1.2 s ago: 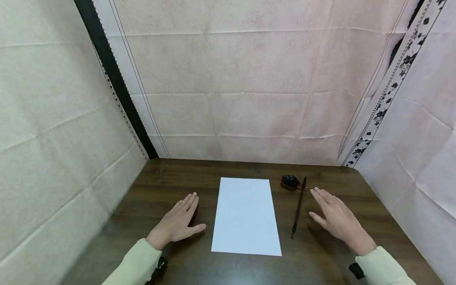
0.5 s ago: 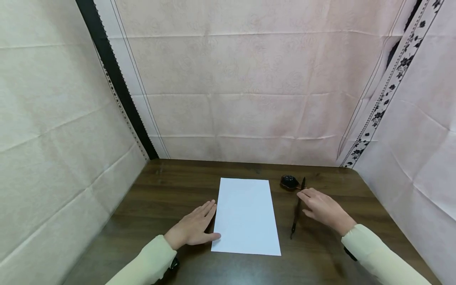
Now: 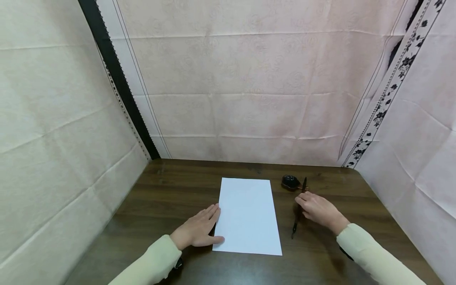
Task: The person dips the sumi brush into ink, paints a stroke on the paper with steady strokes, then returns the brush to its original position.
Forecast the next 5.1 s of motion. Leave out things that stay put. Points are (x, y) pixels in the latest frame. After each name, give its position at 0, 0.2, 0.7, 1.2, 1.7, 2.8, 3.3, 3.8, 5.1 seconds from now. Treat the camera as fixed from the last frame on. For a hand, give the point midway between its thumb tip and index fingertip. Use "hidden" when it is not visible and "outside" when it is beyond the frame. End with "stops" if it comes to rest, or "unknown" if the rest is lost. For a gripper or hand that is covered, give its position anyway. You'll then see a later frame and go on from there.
dark sumi brush: (299, 207) (299, 207) (299, 208) (299, 207) (300, 204) (306, 179) (311, 162) (313, 154) (312, 163)
right hand: (298, 206) (297, 206) (298, 206) (298, 207) (296, 203) (299, 180) (308, 164) (309, 153) (307, 164)

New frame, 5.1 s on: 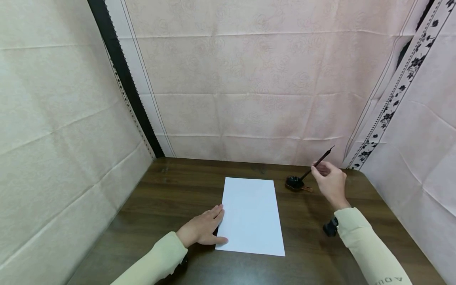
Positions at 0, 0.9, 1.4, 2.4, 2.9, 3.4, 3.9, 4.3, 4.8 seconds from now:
right hand: (311, 165) (308, 165) (307, 166) (309, 162) (317, 161) stops

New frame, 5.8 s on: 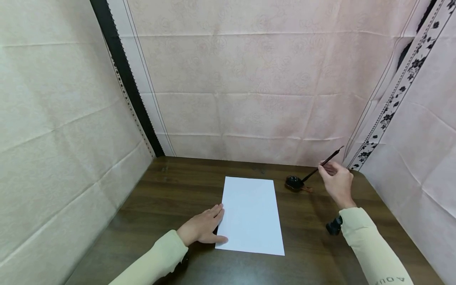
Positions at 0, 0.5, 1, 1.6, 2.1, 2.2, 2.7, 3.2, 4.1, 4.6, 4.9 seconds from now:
dark sumi brush: (321, 165) (323, 165) (324, 160) (319, 150) (297, 152) (293, 153) (272, 160) (257, 168) (247, 180) stops
right hand: (318, 164) (321, 164) (322, 158) (315, 149) (294, 150) (290, 151) (269, 159) (254, 168) (245, 180) (243, 183) (244, 184)

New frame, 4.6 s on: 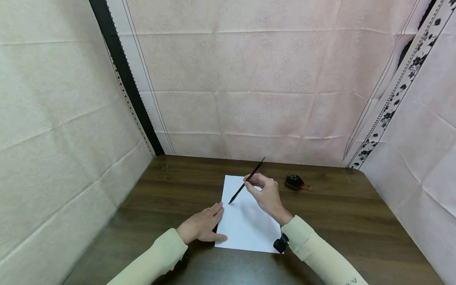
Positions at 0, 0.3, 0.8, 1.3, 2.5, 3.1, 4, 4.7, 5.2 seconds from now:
dark sumi brush: (246, 182) (247, 182) (247, 182) (252, 181) (267, 181) (275, 181) (298, 168) (309, 179) (307, 187)
right hand: (243, 181) (243, 182) (244, 182) (248, 182) (262, 182) (270, 181) (293, 169) (304, 183) (306, 189)

